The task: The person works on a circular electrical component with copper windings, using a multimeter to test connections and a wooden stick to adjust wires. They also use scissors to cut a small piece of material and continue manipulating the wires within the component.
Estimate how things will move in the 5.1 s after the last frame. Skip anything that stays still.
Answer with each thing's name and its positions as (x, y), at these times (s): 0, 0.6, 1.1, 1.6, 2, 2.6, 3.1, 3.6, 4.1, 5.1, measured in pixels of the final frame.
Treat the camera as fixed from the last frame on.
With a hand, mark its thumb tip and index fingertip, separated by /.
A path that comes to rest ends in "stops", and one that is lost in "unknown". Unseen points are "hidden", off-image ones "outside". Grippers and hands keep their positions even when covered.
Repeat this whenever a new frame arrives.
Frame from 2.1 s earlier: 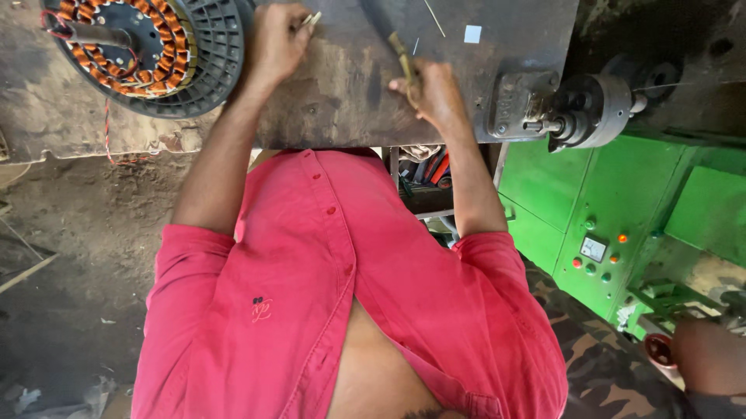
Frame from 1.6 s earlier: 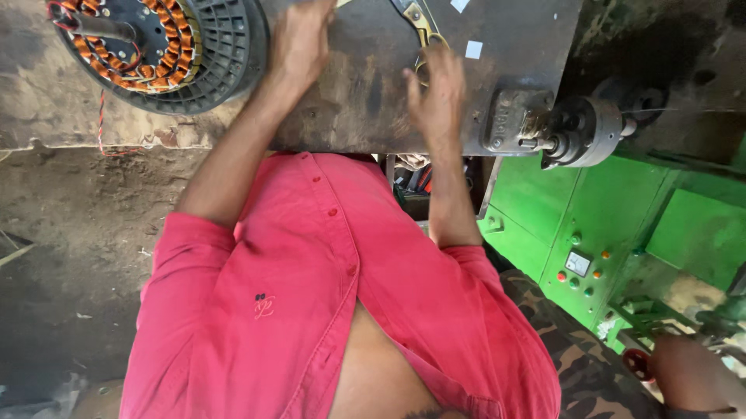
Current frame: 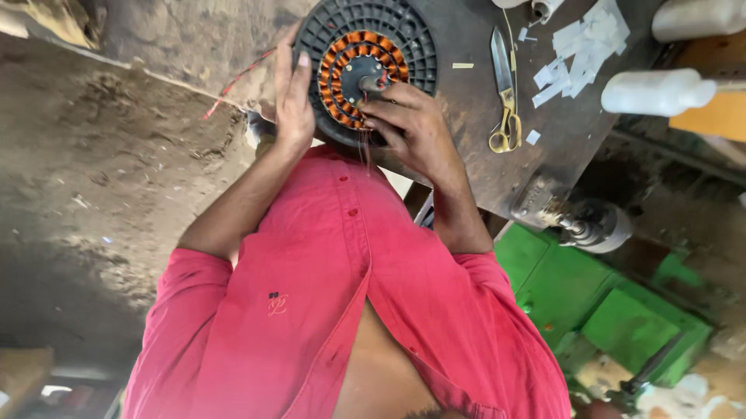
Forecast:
copper-wound stator: (362, 79) (366, 80) (372, 82) (370, 84) (369, 88) (366, 89) (365, 89) (366, 90) (368, 93) (369, 99)
black ribbed plastic disc: (364, 70) (388, 89) stops
short cream insulating sleeve: hidden hidden hidden hidden hidden (395, 119) (400, 115) (405, 112) (416, 123) (466, 102)
left hand: (302, 54)/(299, 20) (375, 111)/(364, 104) (369, 118)/(363, 111) (374, 116)/(364, 110) (366, 119)/(357, 115) (369, 117)/(356, 114) (370, 119)/(357, 114) (350, 121)/(347, 120) (343, 117)/(339, 119) (394, 117)/(391, 110)
right hand: (369, 120)/(364, 101) (375, 111)/(380, 105) (391, 100)/(391, 94) (375, 117)/(385, 106) (379, 109)/(382, 107) (374, 122)/(381, 112) (368, 123)/(375, 113) (384, 106)/(387, 101) (397, 116)/(400, 111) (471, 98)/(467, 82)

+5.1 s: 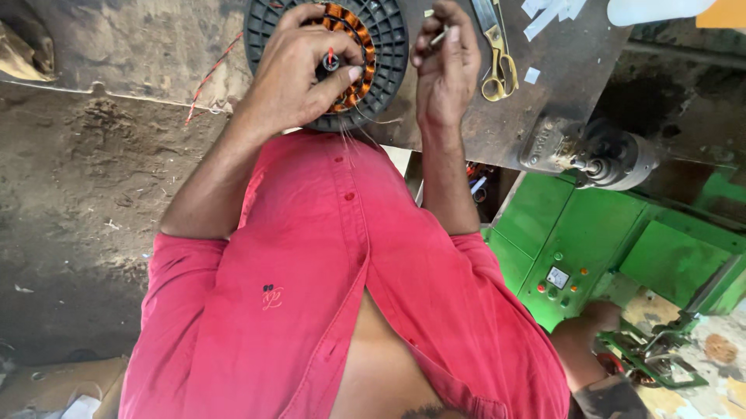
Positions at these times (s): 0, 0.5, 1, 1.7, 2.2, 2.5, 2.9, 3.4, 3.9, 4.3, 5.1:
short cream insulating sleeve: (439, 37) (403, 38) (385, 47) (371, 62) (354, 67) (355, 72) (350, 78) (343, 86) hidden hidden hidden
short cream insulating sleeve: hidden hidden hidden hidden hidden hidden hidden hidden hidden (439, 31) (389, 52)
left hand: (354, 73)/(350, 65) (351, 66)/(345, 62) (351, 70)/(351, 63) (351, 70)/(348, 64) (361, 78)/(348, 58) (340, 79)/(339, 65) (328, 80)/(342, 64) (328, 81)/(338, 66) (354, 76)/(349, 59) (350, 67)/(346, 64) (350, 77)/(352, 70)
right hand: (444, 31)/(438, 12) (405, 44)/(401, 30) (394, 46)/(390, 40) (381, 57)/(380, 51) (359, 67)/(368, 61) (367, 64)/(376, 65) (360, 74)/(362, 76) (356, 93)/(352, 79) (373, 65)/(375, 60) (432, 38)/(439, 12) (396, 53)/(401, 38)

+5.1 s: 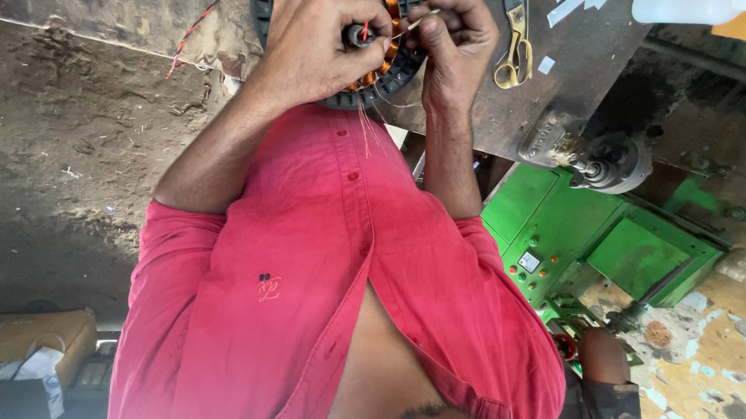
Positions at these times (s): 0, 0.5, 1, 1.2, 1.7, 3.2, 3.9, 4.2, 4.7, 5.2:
copper-wound stator: (349, 35) (350, 34) (350, 34) (349, 34) (354, 31) (349, 29) (360, 24) (353, 30) (355, 11) (352, 12)
short cream insulating sleeve: (422, 20) (424, 20) (411, 27) (406, 26) (398, 35) (373, 55) (373, 55) hidden hidden hidden
left hand: (377, 46)/(379, 37) (377, 44)/(379, 35) (379, 44)/(383, 29) (387, 50)/(382, 23) (374, 49)/(378, 20) (331, 51)/(319, 48) (345, 68)/(328, 45) (376, 52)/(384, 22) (387, 25)/(388, 20) (388, 22)/(385, 17)
right hand: (430, 22)/(436, 5) (431, 23)/(438, 4) (414, 27)/(428, 11) (406, 32)/(422, 22) (390, 38)/(413, 24) (366, 72)/(380, 57) (401, 36)/(400, 31) (396, 39)/(401, 31) outside outside

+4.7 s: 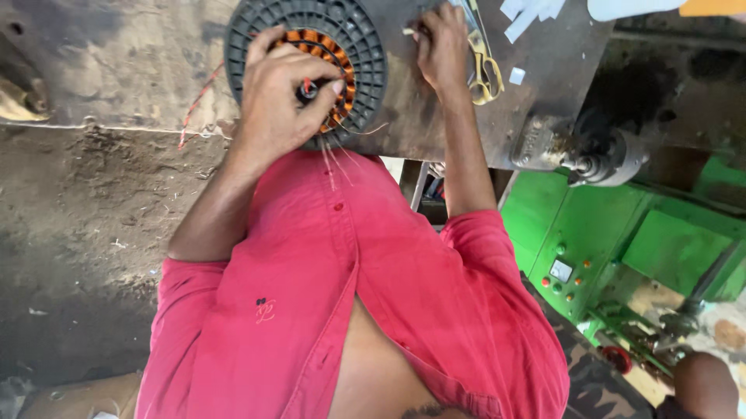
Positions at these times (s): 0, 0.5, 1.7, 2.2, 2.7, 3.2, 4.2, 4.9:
short cream insulating sleeve: (410, 31) (412, 28) (361, 37) (343, 35) stops
short cream insulating sleeve: hidden hidden hidden hidden (375, 47) (363, 50) (336, 71) (320, 85)
left hand: (335, 84)/(335, 81) (336, 82)/(333, 78) (335, 89)/(334, 84) (329, 86)/(332, 77) (333, 88)/(331, 83) (330, 91)/(333, 87) (341, 83)/(333, 71) (330, 87)/(325, 63)
right hand: (423, 33)/(426, 27) (419, 34)/(420, 22) (374, 45)/(376, 29) (368, 59)/(352, 43) (379, 43)/(395, 20) (369, 48)/(382, 27) (355, 64)/(364, 51) (334, 80)/(340, 66)

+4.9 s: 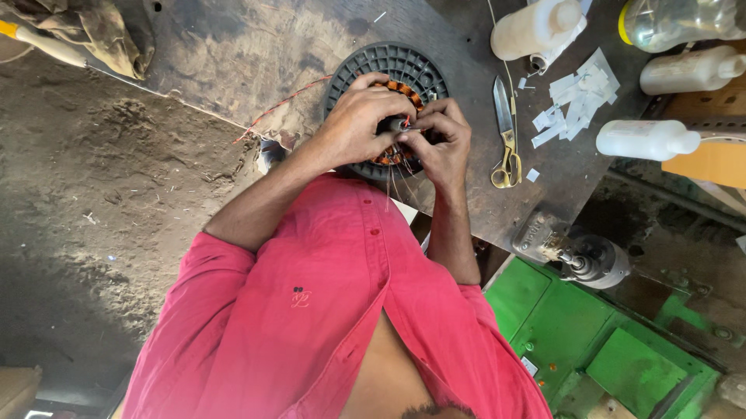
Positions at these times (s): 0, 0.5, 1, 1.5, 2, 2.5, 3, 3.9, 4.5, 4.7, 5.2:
short cream insulating sleeve: (434, 99) (434, 99) hidden hidden hidden hidden hidden (416, 140) (408, 141) hidden hidden
left hand: (404, 136)/(409, 118) (396, 136)/(407, 121) (375, 151)/(368, 134) (396, 152)/(389, 124) (393, 149)/(394, 127) (389, 149)/(385, 145) (389, 151)/(386, 148) (394, 151)/(389, 145) (389, 144)/(389, 139) (387, 146)/(387, 133) (400, 156)/(394, 150)
right hand: (404, 133)/(413, 125) (449, 115)/(449, 113) (436, 108)/(431, 92) (442, 131)/(426, 118) (400, 142)/(408, 139) (416, 146)/(425, 134) (451, 130)/(452, 126) (416, 143)/(431, 135) (404, 141)/(412, 132) (401, 144)/(405, 136) (394, 147)/(401, 138)

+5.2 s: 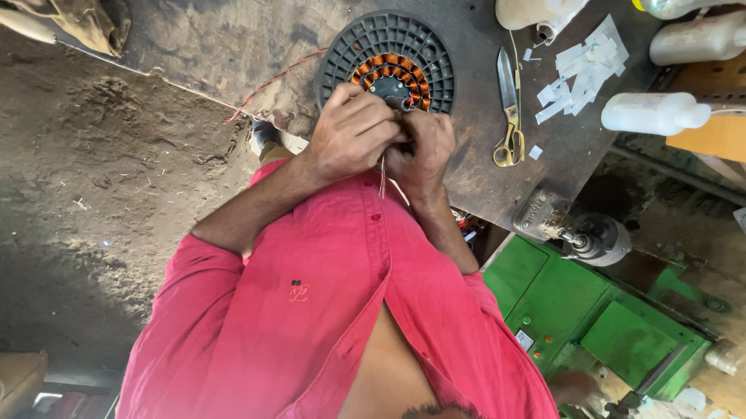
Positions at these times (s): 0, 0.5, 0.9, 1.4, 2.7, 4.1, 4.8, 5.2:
copper-wound stator: (388, 97) (386, 105) (383, 111) (383, 109) (380, 87) (378, 92) (380, 108) (379, 109)
left hand: (402, 135)/(395, 130) (375, 141)/(363, 140) (374, 185)/(373, 152) (376, 171)/(399, 147) (392, 141)/(402, 128) (399, 136)/(408, 119) (401, 145)/(404, 140) (402, 149)/(403, 145)
right hand: (394, 125)/(402, 116) (425, 138)/(435, 119) (423, 170)/(429, 152) (389, 166)/(399, 155) (404, 145)/(420, 125) (416, 143)/(422, 139) (425, 137)/(429, 139) (424, 135)/(427, 138)

